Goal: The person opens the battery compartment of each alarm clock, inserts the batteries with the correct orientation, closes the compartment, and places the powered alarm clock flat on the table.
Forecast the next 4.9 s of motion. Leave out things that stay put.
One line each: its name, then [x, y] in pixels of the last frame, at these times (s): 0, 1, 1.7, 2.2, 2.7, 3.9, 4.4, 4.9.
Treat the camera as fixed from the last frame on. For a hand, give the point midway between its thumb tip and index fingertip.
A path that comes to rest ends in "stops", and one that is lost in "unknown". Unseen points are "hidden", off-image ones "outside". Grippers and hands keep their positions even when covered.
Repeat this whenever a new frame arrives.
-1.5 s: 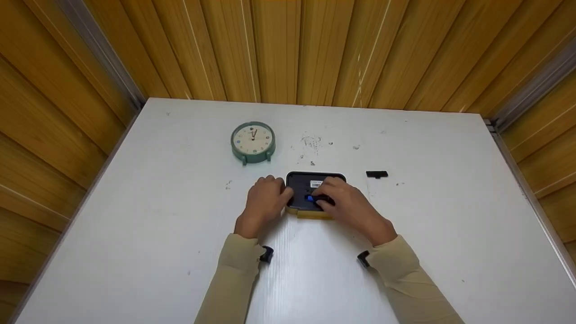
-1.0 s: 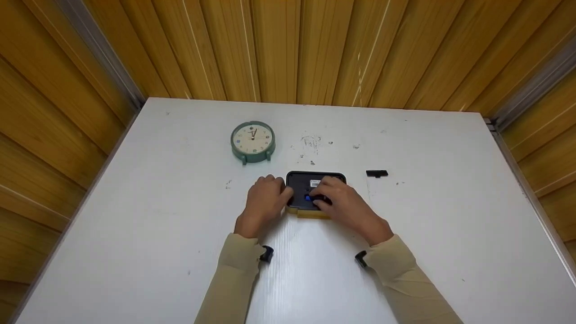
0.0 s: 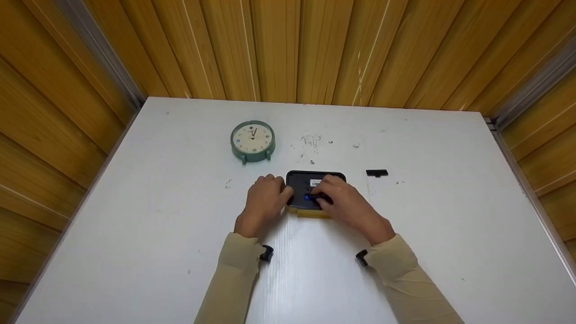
right hand: [320, 201] [320, 201] [336, 187] [334, 189] [333, 189] [331, 192] stops

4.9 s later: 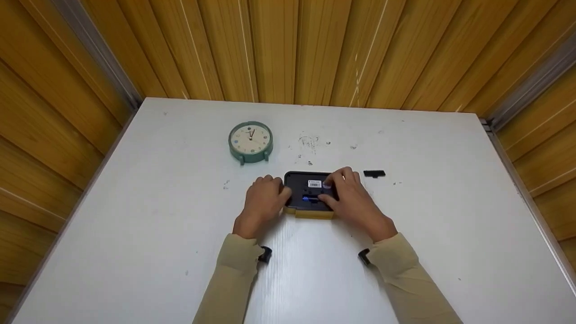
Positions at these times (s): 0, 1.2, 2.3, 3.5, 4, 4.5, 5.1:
black battery cover: [374, 174] hidden [371, 174] [371, 177] [368, 176] [362, 174] [344, 176]
right hand: [327, 194] [355, 177] [375, 179] [376, 184] [378, 184] [372, 180] [349, 181]

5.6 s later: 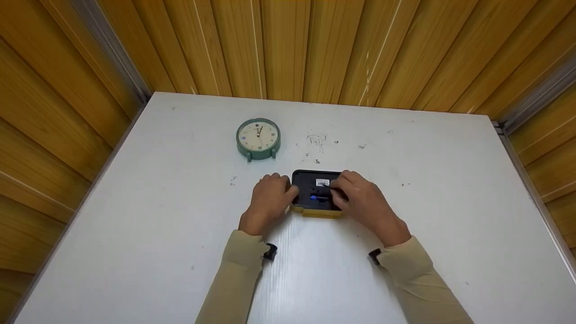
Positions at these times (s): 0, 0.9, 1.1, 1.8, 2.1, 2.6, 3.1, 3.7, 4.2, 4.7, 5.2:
black battery cover: [330, 187] [319, 194] stops
right hand: [337, 192] [326, 201] [326, 201] [326, 202] [327, 204] [328, 204] [327, 204] [328, 191] stops

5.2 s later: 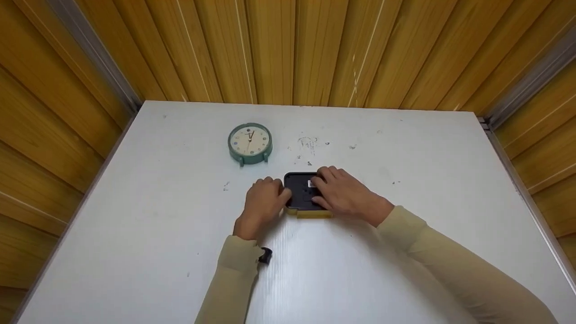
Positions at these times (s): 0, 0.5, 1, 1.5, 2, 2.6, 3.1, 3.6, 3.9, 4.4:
black battery cover: [311, 197] [312, 197] [311, 197] [311, 197] [312, 197] [314, 198] [314, 198] [315, 197] [318, 192] [325, 189]
left hand: [289, 195] [289, 196] [289, 196] [289, 196] [289, 196] [288, 197] [289, 195] [291, 196] [294, 179] [301, 175]
right hand: [318, 192] [318, 195] [319, 195] [316, 194] [317, 194] [322, 188] [347, 184] [348, 187] [351, 187] [354, 186]

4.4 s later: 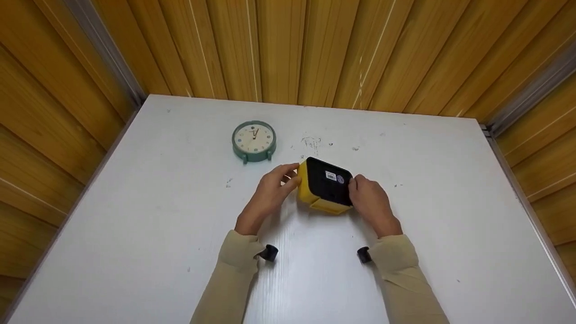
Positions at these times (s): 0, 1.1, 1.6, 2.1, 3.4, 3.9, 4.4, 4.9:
yellow rectangular alarm clock: [325, 185] [324, 183] [323, 181] [332, 181] [338, 182] [342, 181] [338, 180] [333, 181]
left hand: [304, 174] [311, 180] [315, 178] [324, 187] [327, 194] [327, 198] [320, 199] [315, 197]
right hand: [357, 187] [350, 186] [344, 189] [339, 191] [365, 175] [376, 174] stops

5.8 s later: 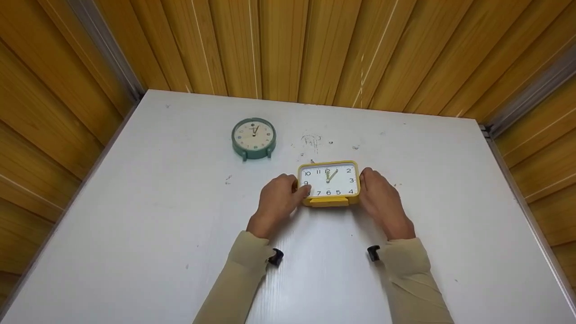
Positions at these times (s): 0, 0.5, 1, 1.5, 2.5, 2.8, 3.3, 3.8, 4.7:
yellow rectangular alarm clock: [328, 183] [323, 184] [323, 187] [323, 187] [322, 184] [322, 179] [325, 169] [327, 159] [329, 147]
left hand: [309, 193] [302, 186] [303, 188] [301, 187] [298, 184] [298, 180] [302, 171] [304, 161] [306, 151]
right hand: [367, 182] [360, 187] [360, 190] [359, 191] [358, 190] [357, 185] [358, 171] [359, 161] [361, 149]

